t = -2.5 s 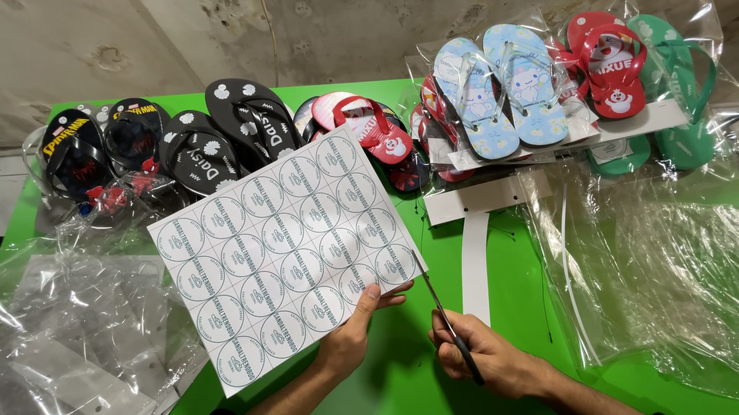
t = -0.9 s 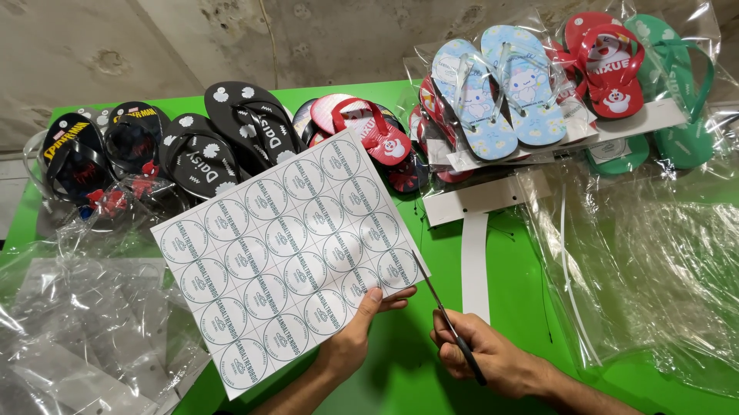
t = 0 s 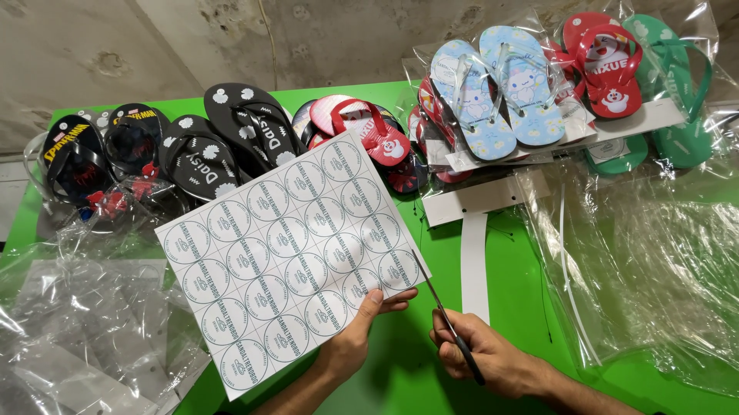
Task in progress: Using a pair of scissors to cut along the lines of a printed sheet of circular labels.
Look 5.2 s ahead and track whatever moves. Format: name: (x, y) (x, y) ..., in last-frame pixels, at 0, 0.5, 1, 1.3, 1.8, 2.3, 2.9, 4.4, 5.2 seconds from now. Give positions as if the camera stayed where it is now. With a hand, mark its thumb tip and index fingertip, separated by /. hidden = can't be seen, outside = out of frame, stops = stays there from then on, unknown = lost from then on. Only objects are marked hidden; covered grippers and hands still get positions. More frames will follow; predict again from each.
left hand: (376, 290)/(411, 293) (378, 291)/(413, 293) (381, 292)/(415, 296) (381, 292)/(416, 296) (386, 295)/(413, 293) (384, 297)/(421, 301) (386, 296)/(413, 291) (388, 301)/(418, 302) (389, 302)/(417, 301)

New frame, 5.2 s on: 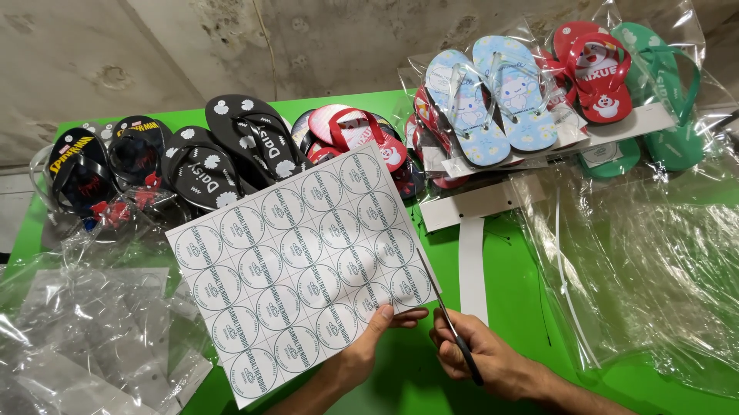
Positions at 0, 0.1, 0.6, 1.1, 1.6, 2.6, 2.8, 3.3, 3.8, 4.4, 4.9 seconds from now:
right hand: (438, 346)/(450, 347) (439, 345)/(451, 345) (439, 346)/(450, 346) (440, 345)/(451, 345) (438, 344)/(446, 345) (442, 344)/(431, 340) (440, 343)/(428, 340) (442, 343)/(421, 335) (444, 344)/(407, 318) (439, 343)/(429, 340) (442, 342)/(412, 319)

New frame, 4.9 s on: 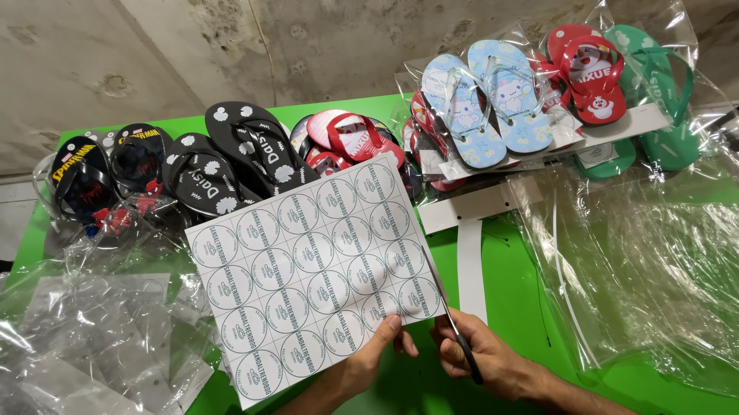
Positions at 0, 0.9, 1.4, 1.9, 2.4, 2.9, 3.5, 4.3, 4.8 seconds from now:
left hand: (396, 317)/(423, 317) (398, 318)/(411, 355) (397, 318)/(423, 327) (400, 321)/(419, 344) (400, 323)/(429, 320) (400, 321)/(426, 331) (401, 323)/(429, 318) (402, 327)/(431, 344) (402, 328)/(430, 346)
right hand: (441, 343)/(411, 321) (444, 342)/(408, 313) (443, 342)/(407, 310) (443, 340)/(411, 311) (445, 340)/(412, 315) (445, 339)/(412, 316) (442, 338)/(413, 317) (445, 340)/(423, 334) (445, 339)/(419, 328)

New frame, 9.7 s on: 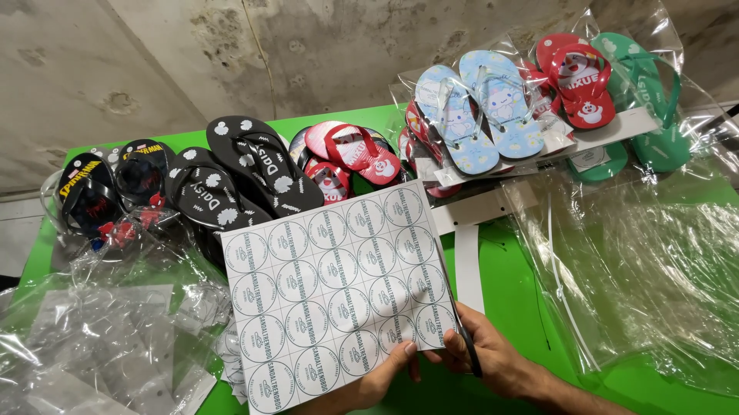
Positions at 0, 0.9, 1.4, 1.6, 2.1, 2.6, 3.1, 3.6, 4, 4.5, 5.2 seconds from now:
right hand: (448, 335)/(421, 326) (447, 331)/(421, 316) (448, 332)/(421, 322) (446, 333)/(420, 322) (445, 333)/(420, 319) (448, 331)/(422, 318) (448, 331)/(423, 313) (449, 329)/(425, 310) (450, 331)/(426, 318) (450, 328)/(424, 306) (452, 326)/(425, 309)

